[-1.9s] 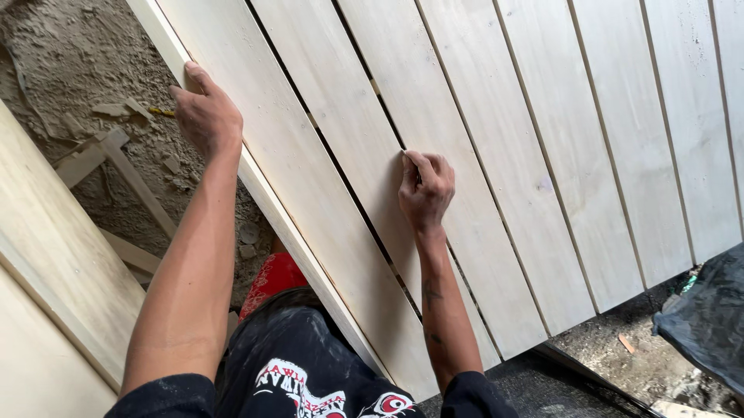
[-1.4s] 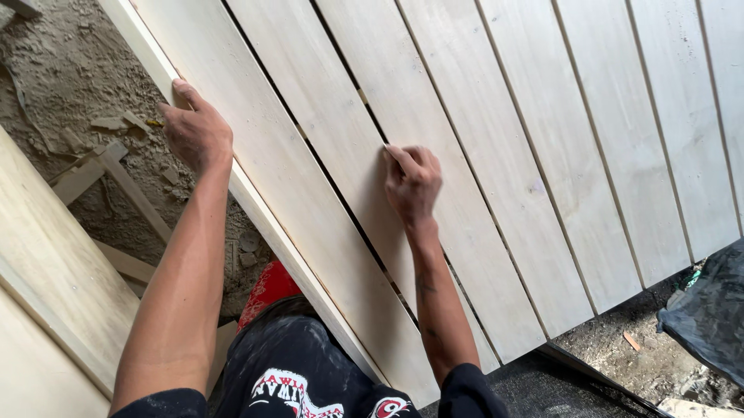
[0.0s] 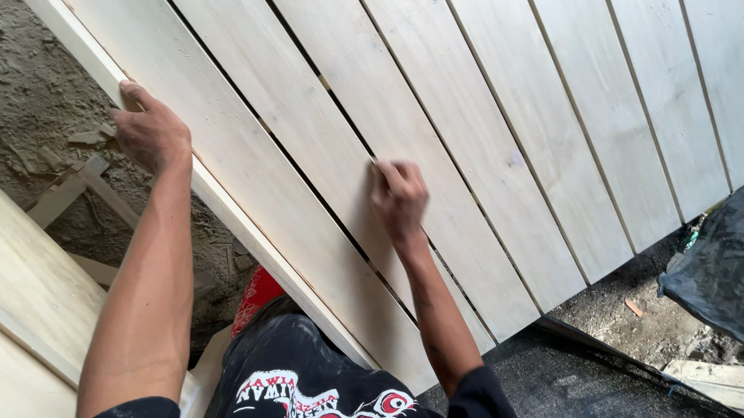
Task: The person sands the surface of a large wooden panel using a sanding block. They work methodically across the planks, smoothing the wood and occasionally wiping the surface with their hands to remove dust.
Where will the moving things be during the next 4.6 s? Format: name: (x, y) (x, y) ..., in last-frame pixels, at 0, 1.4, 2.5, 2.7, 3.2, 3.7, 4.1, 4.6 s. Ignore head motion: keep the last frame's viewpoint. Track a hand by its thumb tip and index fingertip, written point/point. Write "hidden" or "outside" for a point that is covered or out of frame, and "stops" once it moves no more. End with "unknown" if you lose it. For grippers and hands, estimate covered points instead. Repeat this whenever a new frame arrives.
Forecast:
small folded piece of sandpaper: (374, 163) (318, 80) outside outside outside outside outside outside
left hand: (125, 85)/(131, 110) (125, 78)/(139, 110) outside outside outside outside outside outside
right hand: (377, 166)/(376, 163) (325, 85)/(324, 80) outside outside outside outside outside outside

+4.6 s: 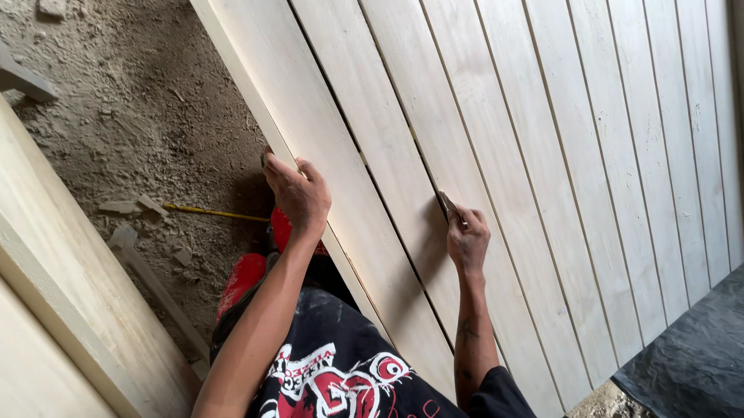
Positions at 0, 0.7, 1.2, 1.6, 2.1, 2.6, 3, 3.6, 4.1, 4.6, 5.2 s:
small folded piece of sandpaper: (446, 203) (399, 213) (404, 249) (400, 258) (457, 222) (443, 196) (436, 165) (438, 181) (438, 180) (454, 218) (488, 262)
left hand: (300, 160)/(266, 151) (402, 228)/(393, 204) (403, 252)/(398, 248) (397, 250)/(390, 247) (346, 183)/(332, 189) (330, 156)/(316, 171) (338, 157)/(323, 172) (331, 158)/(318, 170) (334, 153)/(318, 167) (346, 158)/(334, 163) (437, 266)/(461, 242)
right hand: (451, 211)/(453, 206) (410, 229)/(414, 217) (407, 247)/(404, 243) (406, 268)/(393, 260) (462, 228)/(460, 223) (449, 205)/(445, 197) (441, 173)/(434, 168) (444, 192)/(440, 181) (441, 189)/(440, 184) (462, 231)/(458, 220) (494, 269)/(499, 262)

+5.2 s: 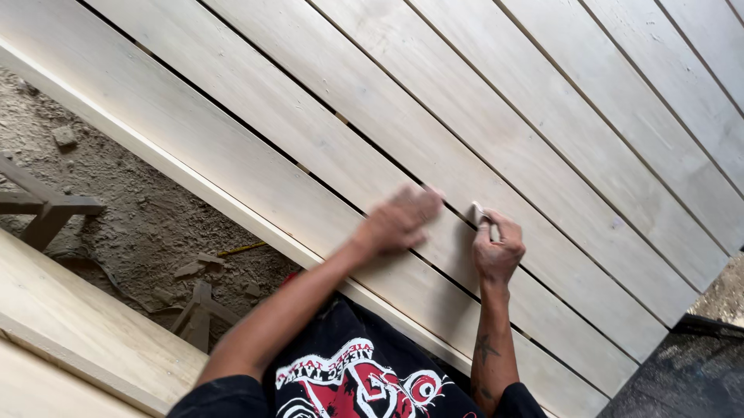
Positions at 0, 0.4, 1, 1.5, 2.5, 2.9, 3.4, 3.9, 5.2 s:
small folded piece of sandpaper: (477, 214) (411, 190) (319, 103) (243, 40) (224, 27) (221, 22) (244, 32) (280, 65) (275, 66)
left hand: (426, 236)/(441, 203) (275, 107)/(237, 71) (194, 58)/(139, 36) (190, 46)/(133, 25) (191, 45)/(133, 21) (190, 39)/(131, 16) (190, 36)/(127, 7) stops
right hand: (486, 219)/(488, 209) (422, 207)/(417, 186) (332, 112)/(321, 100) (268, 58)/(249, 43) (235, 35)/(228, 29) (239, 33)/(223, 20) (258, 46)/(247, 33) (288, 73)/(279, 63) (290, 81)/(273, 67)

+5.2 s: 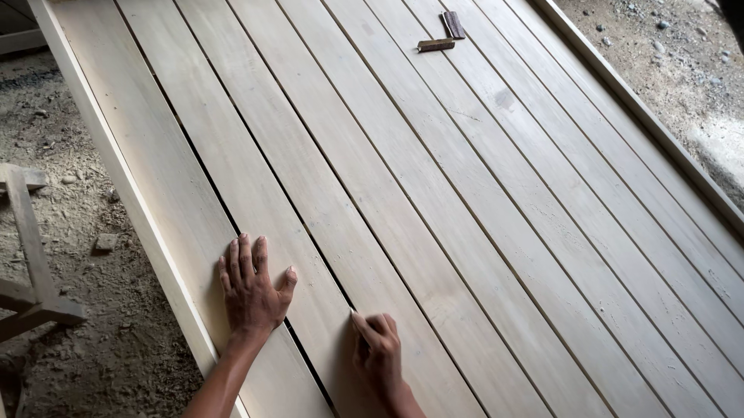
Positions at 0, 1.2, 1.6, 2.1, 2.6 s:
small folded piece of sandpaper: (353, 313) (350, 311) (308, 241) (459, 391) (482, 397)
left hand: (293, 270)/(258, 237) (289, 269)/(255, 239) (289, 267)/(256, 238) (339, 261)/(304, 235) (250, 212)/(220, 191)
right hand: (361, 328)/(353, 315) (356, 322)/(349, 311) (316, 256)/(311, 245) (468, 399)/(468, 387) (492, 403)/(489, 391)

